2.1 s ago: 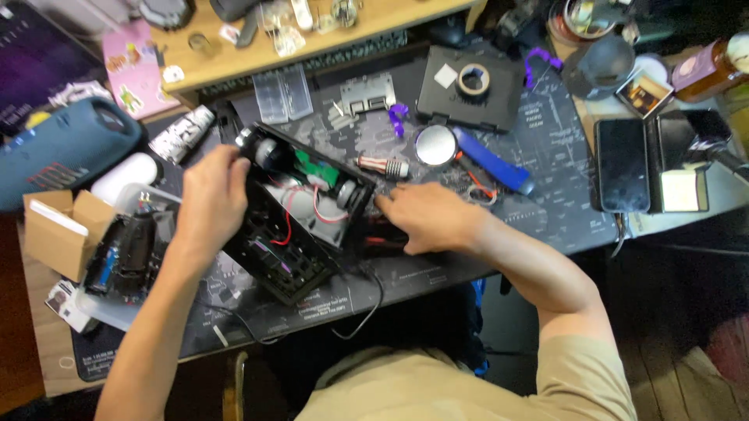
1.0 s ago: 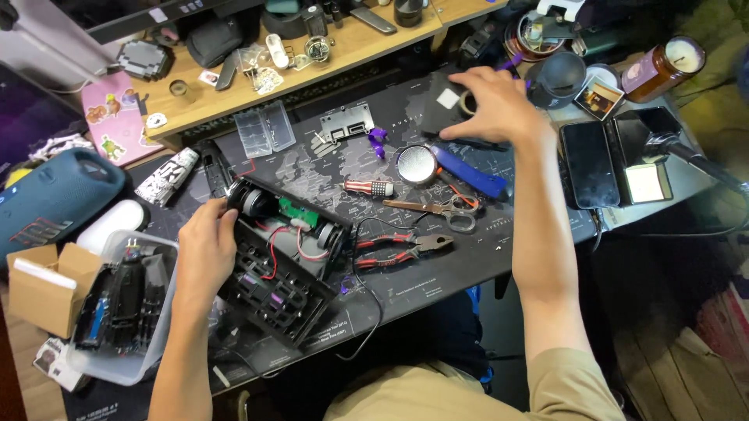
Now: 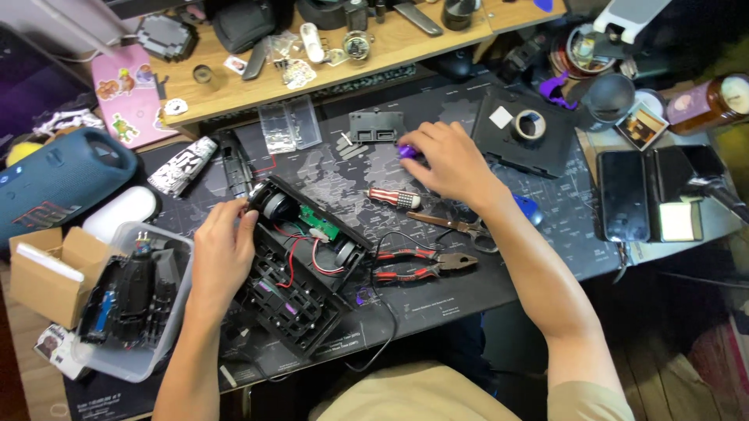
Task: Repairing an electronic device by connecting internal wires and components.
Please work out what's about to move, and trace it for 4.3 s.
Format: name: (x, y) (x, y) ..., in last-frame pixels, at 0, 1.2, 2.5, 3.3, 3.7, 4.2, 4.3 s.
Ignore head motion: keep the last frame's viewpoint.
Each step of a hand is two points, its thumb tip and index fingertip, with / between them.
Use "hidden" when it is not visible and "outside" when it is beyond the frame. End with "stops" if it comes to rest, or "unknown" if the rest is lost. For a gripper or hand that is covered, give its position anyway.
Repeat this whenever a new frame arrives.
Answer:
orange and black screwdriver: (482, 206) (482, 206) (482, 206) (479, 192) (477, 183) (382, 178) (366, 163)
flat gray metal bracket: (376, 126) (404, 105) stops
long blue plastic tool: (525, 207) (525, 207) (525, 207) (477, 175) (492, 188) stops
small silver screwdriver bit: hidden hidden hidden (241, 258) (245, 242) (238, 240) (235, 238)
left hand: (252, 211)/(249, 204) (241, 216)/(237, 196) (272, 245)/(267, 229) (229, 260)/(237, 260) (235, 245)/(236, 240) (230, 242)/(230, 239) (224, 240)/(225, 238)
right hand: (403, 164)/(402, 145) (422, 103)/(420, 83) (284, 237)/(288, 228) (477, 206)/(479, 188) (486, 193)/(483, 175) (387, 187)/(370, 171) (369, 176)/(351, 160)

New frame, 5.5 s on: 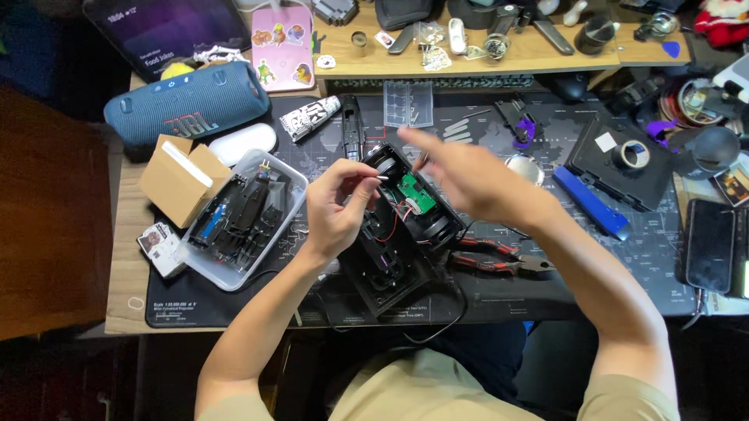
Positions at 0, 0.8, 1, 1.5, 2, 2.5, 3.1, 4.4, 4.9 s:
orange and black screwdriver: (421, 160) (410, 185) (410, 186) (420, 181) (457, 99) (556, 35) (464, 76) (459, 83) (448, 101)
small silver screwdriver bit: (382, 178) (391, 187) (387, 187) (385, 181) (405, 146) (467, 78) hidden (404, 132) (396, 154)
left hand: (375, 177)/(376, 173) (387, 187)/(387, 185) (378, 182)/(381, 182) (380, 179)/(380, 178) (379, 174)/(377, 156) (390, 96)/(393, 99) (388, 113)/(384, 112) (398, 160)/(394, 134) (392, 165)/(388, 166)
right hand: (436, 172)/(404, 128) (406, 193)/(375, 146) (409, 196)/(377, 148) (414, 201)/(387, 129) (451, 106)/(475, 62) (522, 45)/outside (444, 86)/(454, 73) (446, 91)/(464, 56) (443, 112)/(462, 66)

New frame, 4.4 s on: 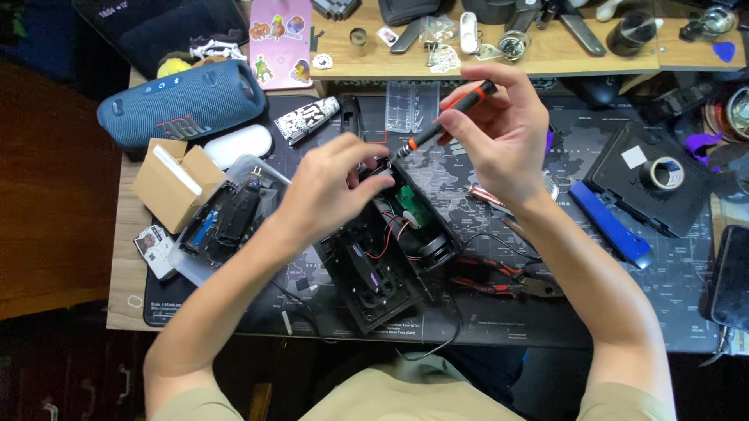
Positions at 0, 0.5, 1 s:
orange and black screwdriver: (448, 117) (437, 141) (430, 149)
small silver screwdriver bit: (393, 158) (380, 185) (376, 192)
left hand: (390, 182)/(387, 153) (381, 192)/(375, 193) (377, 199)/(373, 199)
right hand: (443, 114)/(464, 76) (434, 141)/(458, 91) (427, 153)/(451, 100)

